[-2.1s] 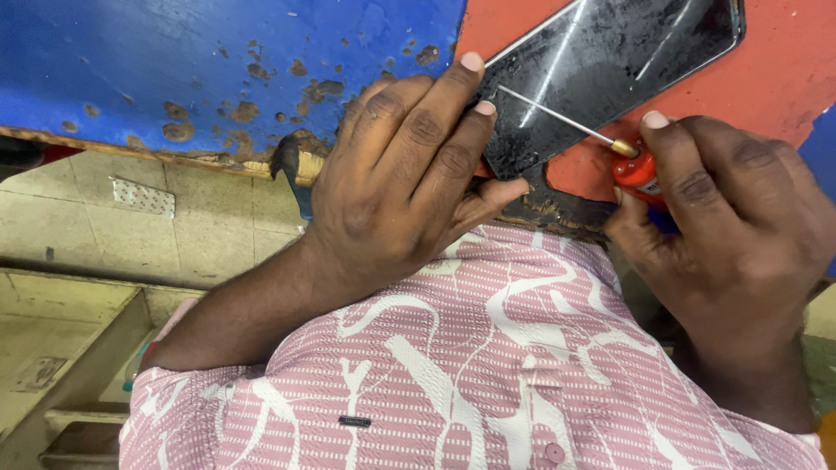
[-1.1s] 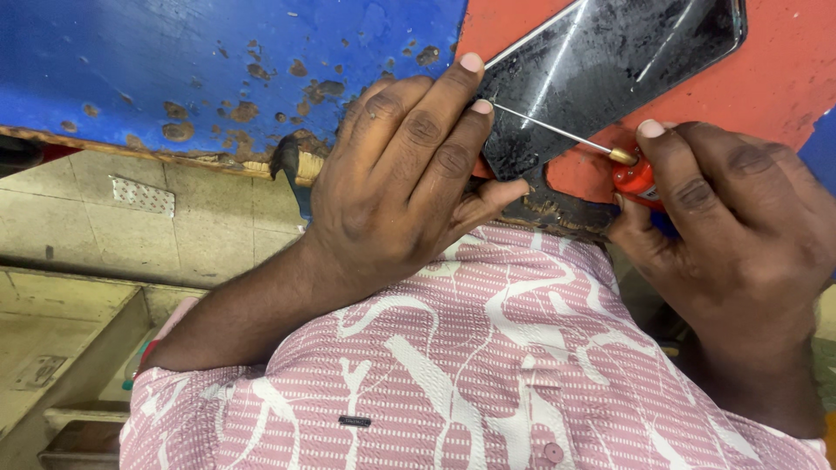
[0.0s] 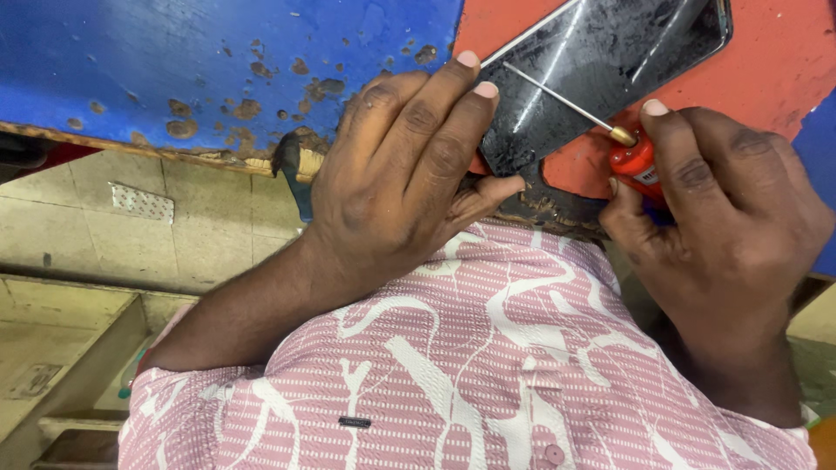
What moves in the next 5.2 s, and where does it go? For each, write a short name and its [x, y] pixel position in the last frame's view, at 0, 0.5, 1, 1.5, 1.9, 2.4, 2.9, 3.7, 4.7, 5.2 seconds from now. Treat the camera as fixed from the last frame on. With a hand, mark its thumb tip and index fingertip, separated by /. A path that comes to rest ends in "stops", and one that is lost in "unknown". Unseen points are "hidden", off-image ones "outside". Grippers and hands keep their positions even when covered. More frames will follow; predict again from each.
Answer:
black phone screen: [588, 70] [589, 70] [608, 69] [592, 68] [592, 68] [553, 83] [510, 131] [535, 154] [533, 156] [528, 163]
red rotary glue remover tool: [648, 172] [636, 180] [666, 199] [702, 228] [777, 204] [758, 205] [742, 203] [648, 159] [643, 165] [640, 163]
left hand: [511, 190]/[482, 90] [505, 193]/[477, 94] [531, 231]/[517, 120] [434, 247]/[410, 248] [352, 44]/[361, 12] [477, 179]/[455, 58] [481, 61]/outside [546, 107]/[575, 6] [546, 110]/[574, 14] [546, 121]/[590, 17]
right hand: [630, 183]/[658, 118] [616, 183]/[636, 125] [631, 205]/[671, 151] [698, 223]/[727, 188] [737, 200]/[797, 169] [719, 200]/[780, 164] [699, 199]/[768, 158] [617, 170]/[669, 97] [606, 166]/[656, 100] [609, 160]/[650, 101]

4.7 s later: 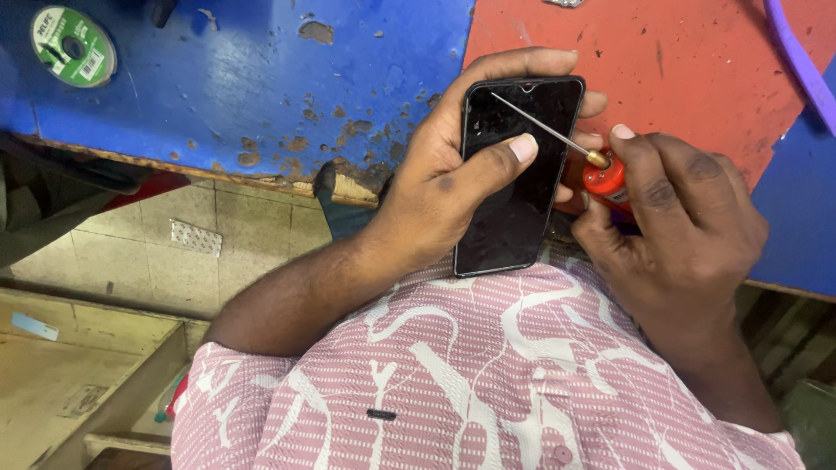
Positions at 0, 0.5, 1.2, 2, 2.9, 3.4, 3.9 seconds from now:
red rotary glue remover tool: [618, 189] [616, 188] [622, 186] [626, 190] [637, 182] [618, 190] [628, 187]
left hand: [527, 143]/[546, 70] [528, 152]/[559, 72] [532, 158]/[568, 84] [535, 156]/[562, 88] [533, 158]/[562, 91] [532, 158]/[564, 87] [536, 157]/[563, 83]
right hand: [589, 193]/[620, 134] [592, 187]/[616, 136] [611, 182]/[628, 142] [610, 182]/[632, 146] [619, 182]/[641, 138] [600, 183]/[621, 142] [605, 193]/[627, 144]

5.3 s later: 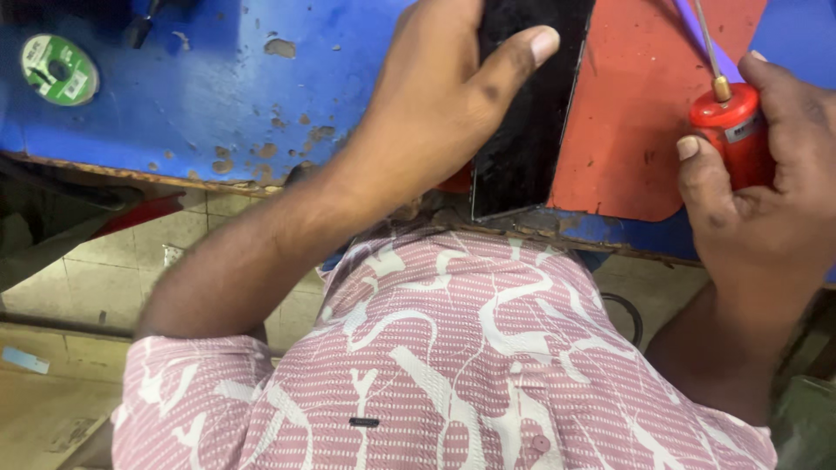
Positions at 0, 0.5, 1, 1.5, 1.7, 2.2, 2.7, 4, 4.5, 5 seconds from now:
black phone screen: [529, 85] [632, 55] [610, 56] [592, 93] [602, 86] [607, 83] [573, 99] [526, 121] [531, 117] [543, 123]
red rotary glue remover tool: [737, 141] [761, 146] [712, 138] [789, 138] [789, 138] [789, 138] [789, 138] [776, 133] [834, 251] [642, 277]
left hand: [530, 49]/[509, 22] [646, 6]/[599, 33] outside/[582, 21] [582, 3]/[572, 37] [508, 39]/[505, 51] [559, 145]/[565, 106] [520, 152]/[535, 45] [512, 198]/[504, 109] [522, 196]/[513, 109] [480, 258]/[474, 247]
right hand: [706, 167]/[753, 107] [722, 172]/[776, 114] [681, 157]/[732, 99] [586, 168]/[627, 82] [600, 164]/[648, 86] [593, 149]/[640, 80] [745, 137]/[764, 117] [763, 164]/[786, 180] [777, 223]/[813, 190] [593, 323]/[594, 237]

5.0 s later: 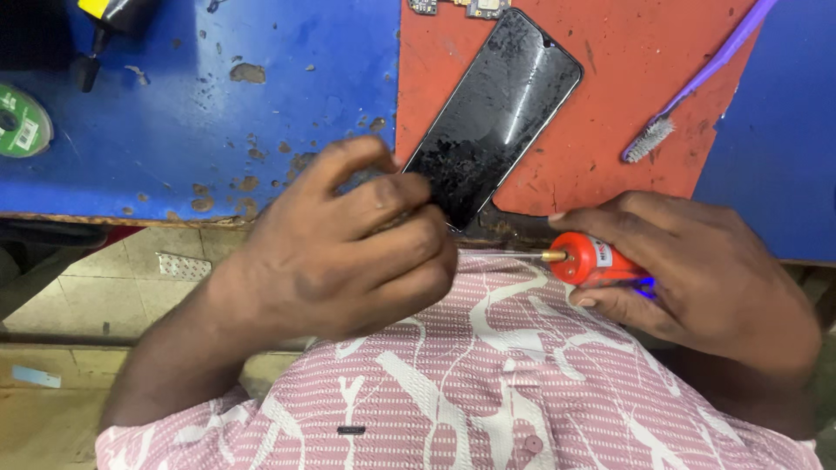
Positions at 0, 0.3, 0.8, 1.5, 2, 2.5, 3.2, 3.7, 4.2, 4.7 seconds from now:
black phone screen: [490, 117] [490, 117] [490, 117] [517, 124] [518, 115] stops
red rotary glue remover tool: [601, 264] [650, 230] [743, 122] [628, 143] [624, 136] [626, 133] [616, 136] [613, 134] [605, 142] [601, 146]
left hand: [447, 259]/[438, 248] [340, 246]/[310, 245] [415, 171]/[438, 142] [472, 198]/[486, 61] [476, 195]/[486, 51] [476, 194]/[490, 52] [477, 190]/[491, 51] [483, 184]/[494, 50] [483, 183]/[485, 54] [485, 183]/[486, 55]
right hand: [575, 312]/[570, 224] [610, 278]/[616, 211] [687, 161]/[730, 105] [646, 189]/[650, 134] [640, 186]/[648, 127] [642, 184]/[654, 129] [646, 192]/[646, 134] [644, 192]/[648, 133] [647, 195]/[644, 136] [639, 198]/[639, 142]

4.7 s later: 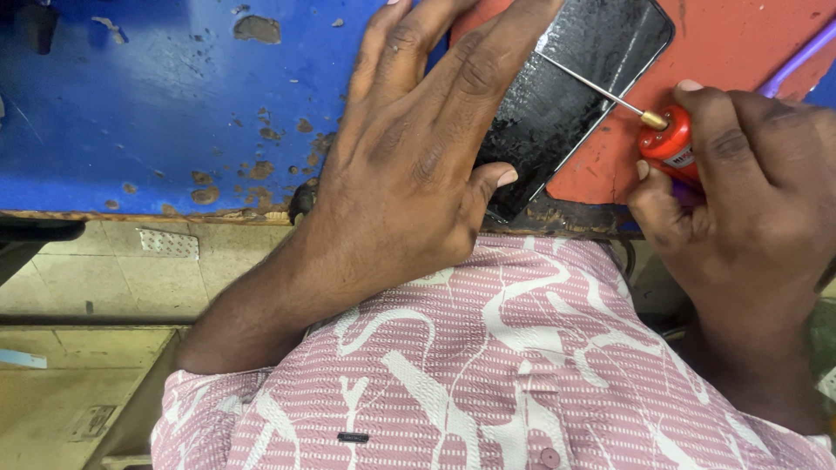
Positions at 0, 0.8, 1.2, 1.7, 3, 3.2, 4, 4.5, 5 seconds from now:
red rotary glue remover tool: [677, 150] [681, 144] [682, 138] [677, 139] [664, 151] [661, 152] [659, 158] [662, 155] [657, 160]
left hand: [511, 172]/[532, 19] [509, 171]/[529, 16] [511, 166]/[517, 18] [511, 166]/[520, 19] [507, 168]/[522, 20] [504, 170]/[519, 19] [507, 168]/[515, 23] [500, 166]/[508, 22] [500, 169]/[507, 29]
right hand: [682, 191]/[695, 129] [684, 185]/[702, 116] [681, 182]/[700, 119] [681, 187]/[701, 124] [670, 183]/[678, 126] [667, 182]/[675, 128] [671, 183]/[675, 131] [669, 188]/[679, 132] [659, 182]/[671, 131]

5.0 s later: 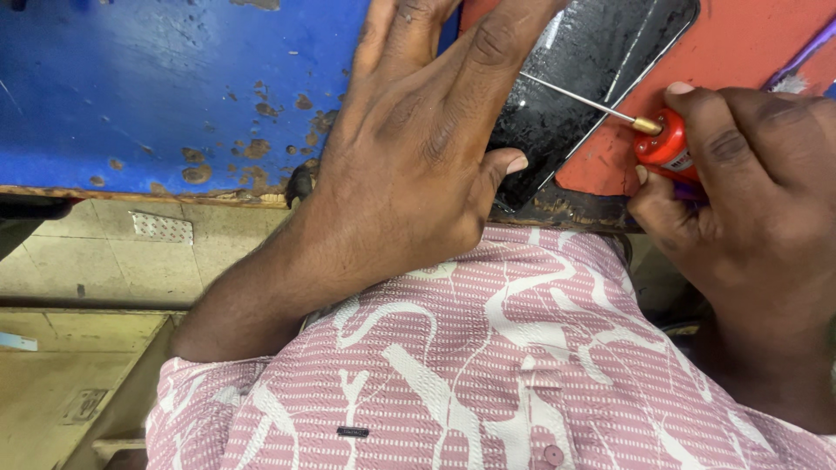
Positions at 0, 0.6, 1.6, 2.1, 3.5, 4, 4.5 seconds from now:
red rotary glue remover tool: [674, 150] [672, 152] [677, 151] [674, 150] [656, 158] stops
right hand: [674, 173]/[691, 120] [660, 161]/[684, 109] [680, 196]/[705, 124] [679, 194]/[696, 124] [662, 188]/[672, 130] [653, 192]/[674, 135] [648, 191]/[672, 135]

